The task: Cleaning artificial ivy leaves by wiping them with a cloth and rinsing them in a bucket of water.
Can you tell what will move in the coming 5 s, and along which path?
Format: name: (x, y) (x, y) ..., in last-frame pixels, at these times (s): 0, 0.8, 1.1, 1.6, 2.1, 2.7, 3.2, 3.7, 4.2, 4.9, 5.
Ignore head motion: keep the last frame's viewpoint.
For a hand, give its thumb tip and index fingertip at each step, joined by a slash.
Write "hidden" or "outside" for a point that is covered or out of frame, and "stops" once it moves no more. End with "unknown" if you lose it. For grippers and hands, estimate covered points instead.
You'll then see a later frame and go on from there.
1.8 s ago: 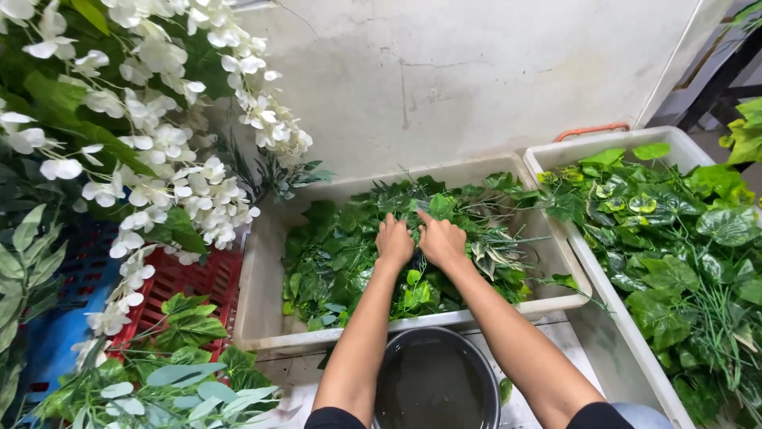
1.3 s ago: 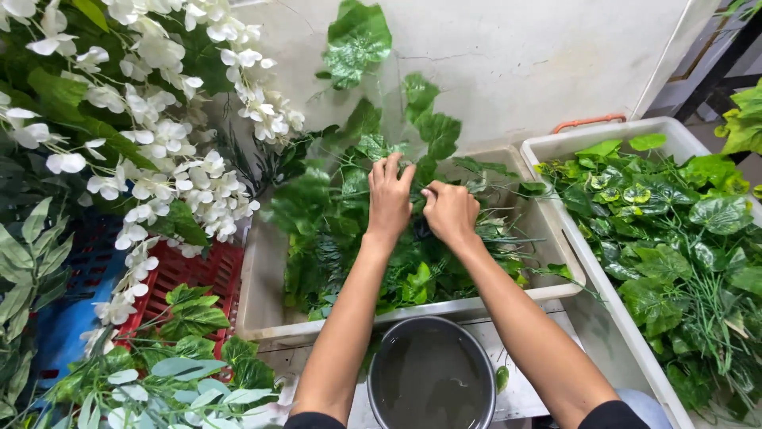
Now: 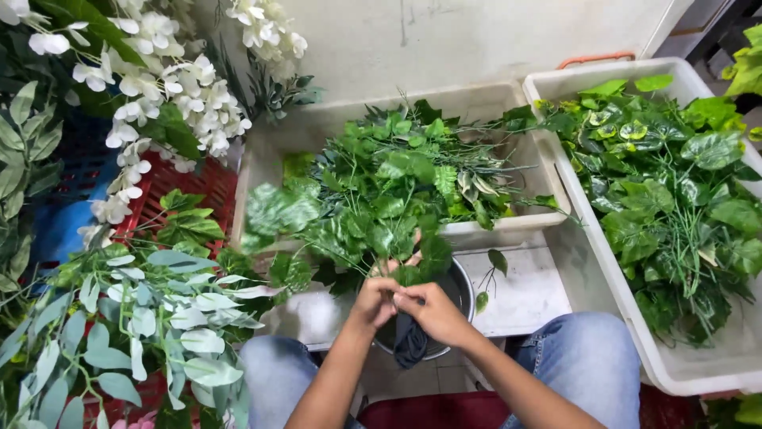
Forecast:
artificial ivy sprig with large leaves: (363, 220) (377, 209) (370, 210) (374, 215) (372, 214) (379, 195) (384, 218) (377, 200) (390, 207) (390, 247) (386, 248)
dark cleaning cloth: (410, 340) (428, 256) (458, 243) (420, 272) (419, 261) (434, 261) (446, 215) (472, 214) (438, 262) (424, 277) (415, 289)
left hand: (399, 290)/(402, 283) (388, 296)/(373, 279) (382, 293)/(366, 274) (397, 289)/(378, 282) (375, 288)/(370, 270) (408, 293)/(409, 270) (420, 307)/(429, 246) (398, 304)/(414, 244) (429, 311)/(424, 287) (386, 264)/(396, 256) (393, 267)/(404, 266)
right hand: (398, 301)/(396, 313) (426, 253)/(421, 245) (452, 241)/(454, 220) (412, 279)/(407, 241) (414, 271)/(414, 253) (442, 261)/(435, 248) (449, 204)/(450, 199) (478, 207)/(490, 191) (421, 253)/(425, 251) (410, 289)/(414, 292) (400, 301)/(414, 309)

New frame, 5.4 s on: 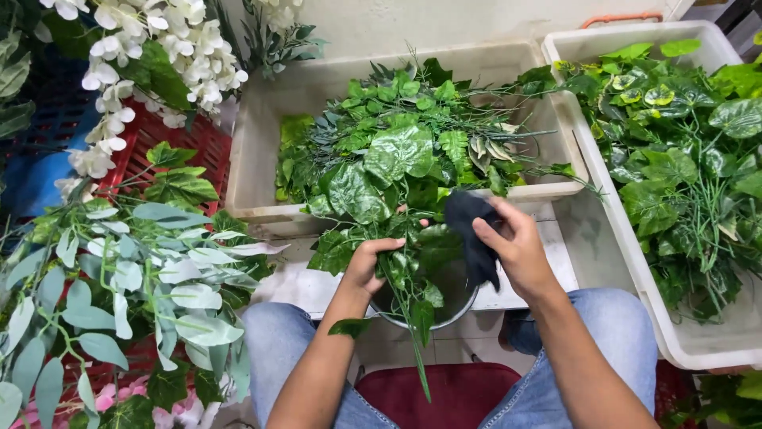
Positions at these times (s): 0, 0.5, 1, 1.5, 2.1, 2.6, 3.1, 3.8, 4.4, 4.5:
artificial ivy sprig with large leaves: (391, 226) (410, 243) (435, 242) (395, 210) (404, 219) (412, 255) (388, 297) (384, 314) (387, 306) (387, 294)
dark cleaning cloth: (474, 232) (438, 171) (417, 181) (432, 215) (448, 226) (459, 251) (421, 291) (423, 228) (457, 206) (458, 212)
left hand: (396, 245)/(403, 241) (432, 280)/(424, 282) (445, 274)/(432, 284) (401, 250)/(405, 243) (427, 261)/(420, 228) (356, 225)/(382, 198) (416, 232)/(376, 175) (415, 256)/(416, 212) (411, 240)/(406, 171) (409, 230)/(390, 165)
right hand: (472, 223)/(468, 204) (443, 192)/(436, 176) (430, 190)/(420, 176) (444, 219)/(436, 207) (437, 221)/(442, 229) (448, 243)/(457, 258) (413, 285)/(430, 302) (438, 221)/(432, 209) (467, 206)/(470, 193) (449, 227)/(457, 218)

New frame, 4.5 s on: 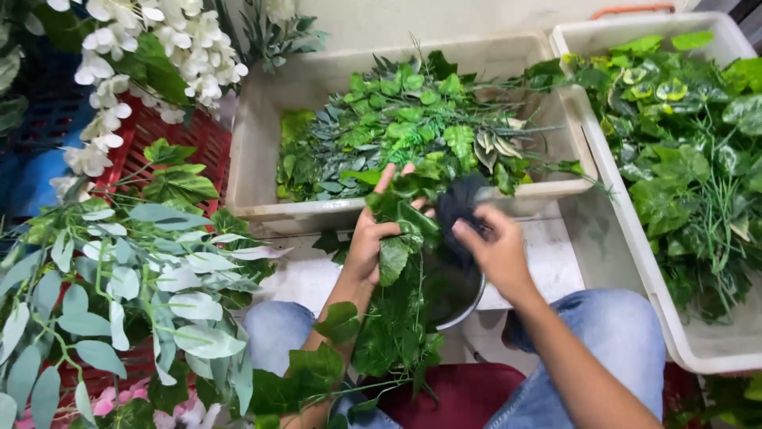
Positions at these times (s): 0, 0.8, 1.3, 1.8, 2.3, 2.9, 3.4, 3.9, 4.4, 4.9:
artificial ivy sprig with large leaves: (387, 298) (428, 307) (486, 256) (498, 230) (397, 155) (401, 157) (397, 176) (365, 154) (358, 147) (378, 150)
dark cleaning cloth: (460, 212) (434, 209) (421, 208) (436, 206) (454, 205) (453, 222) (431, 233) (405, 217) (409, 239) (436, 221)
left hand: (410, 231)/(389, 164) (422, 202)/(371, 147) (414, 239)/(372, 189) (445, 268)/(436, 252) (396, 205)/(382, 198) (323, 205)/(354, 195) (378, 201)/(409, 174) (384, 196)/(398, 175) (363, 180)/(385, 153) (428, 214)/(426, 201)
right hand: (450, 228)/(458, 218) (419, 265)/(416, 241) (465, 203)/(449, 199) (481, 188)/(474, 181) (465, 201)/(458, 183) (434, 232)/(441, 206) (412, 247)/(419, 232) (411, 249)/(405, 243) (420, 258)/(410, 235) (435, 234)/(451, 197)

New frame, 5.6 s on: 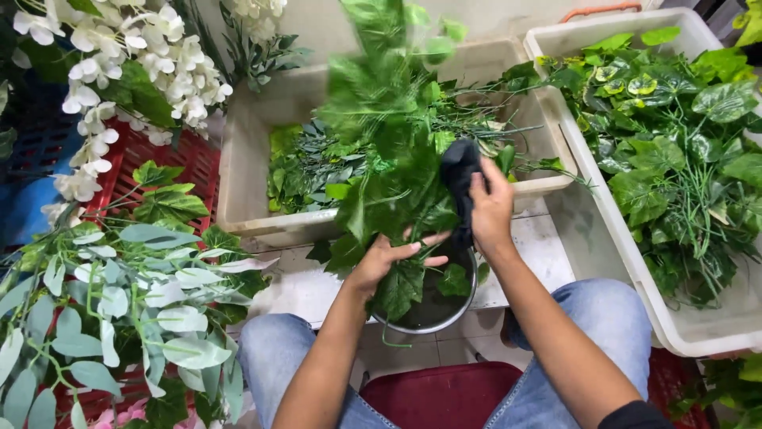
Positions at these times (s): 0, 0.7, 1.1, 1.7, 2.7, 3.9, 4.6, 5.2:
artificial ivy sprig with large leaves: (393, 167) (402, 152) (378, 156) (367, 178) (374, 262) (365, 246) (390, 271) (361, 273)
dark cleaning cloth: (461, 181) (412, 210) (417, 224) (433, 223) (421, 270) (460, 195) (449, 243) (434, 266)
left hand: (419, 258)/(418, 215) (420, 243)/(417, 235) (414, 238)/(415, 234) (404, 242)/(404, 246) (401, 246)/(371, 184) (400, 239)/(388, 241) (389, 222)/(377, 209) (343, 194)/(361, 174)
right hand: (473, 173)/(469, 153) (439, 207)/(425, 184) (442, 209)/(428, 188) (447, 215)/(441, 201) (409, 265)/(410, 268) (470, 193)/(464, 176) (439, 229)/(445, 226) (427, 274)/(418, 270)

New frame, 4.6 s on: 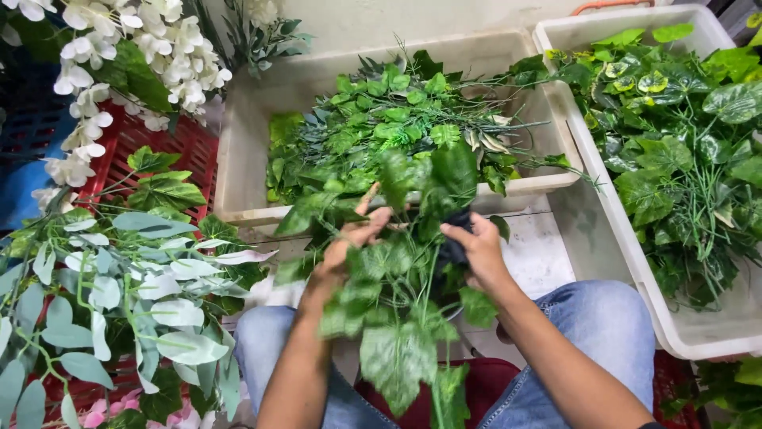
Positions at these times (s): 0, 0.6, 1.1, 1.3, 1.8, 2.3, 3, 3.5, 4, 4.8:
artificial ivy sprig with large leaves: (393, 268) (364, 269) (393, 273) (404, 289) (398, 287) (362, 249) (352, 236) (407, 194) (450, 164) (576, 47)
dark cleaning cloth: (454, 242) (438, 264) (462, 194) (408, 193) (450, 171) (446, 211) (452, 192) stops
left hand: (394, 219)/(381, 205) (347, 189)/(366, 168) (390, 215)/(403, 196) (415, 228)/(425, 210) (432, 244)/(439, 234) (364, 207)/(395, 212) (350, 164)/(370, 146) (417, 100)/(405, 71) (440, 140)/(422, 105) (602, 113)/(639, 93)
right hand: (444, 227)/(450, 224) (431, 272)/(421, 268) (459, 197)/(457, 185) (418, 230)/(399, 204) (455, 197)/(448, 178) (441, 211)/(438, 200) (426, 261)/(428, 284) (430, 266)/(438, 270) (453, 158)/(457, 158) (609, 152)/(602, 141)

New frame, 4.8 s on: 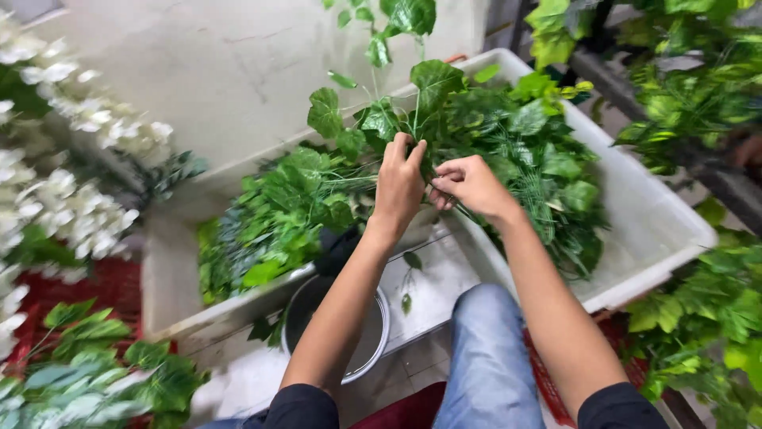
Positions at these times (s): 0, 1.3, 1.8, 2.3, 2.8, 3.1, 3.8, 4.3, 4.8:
artificial ivy sprig with large leaves: (399, 107) (526, 146) (515, 143) stops
dark cleaning cloth: (337, 248) (337, 248) (337, 248) (325, 270) stops
artificial sprig with small bright green leaves: (283, 203) (283, 203) (283, 203) (283, 203) (283, 203) (284, 199) (268, 168) (214, 164) (199, 220)
left hand: (411, 161)/(425, 141) (494, 212)/(503, 187) (487, 194)/(491, 176) (316, 293)/(316, 274) (279, 269)/(274, 254) (289, 230)/(289, 211) (269, 224)/(260, 207) (287, 229)/(288, 217) (272, 267)/(272, 261)
right hand: (437, 183)/(432, 176) (513, 204)/(534, 174) (488, 186)/(491, 143) (333, 274)/(315, 256) (312, 259)/(306, 251) (317, 215)/(305, 206) (311, 198)/(316, 198) (268, 206)/(272, 205) (301, 260)/(301, 253)

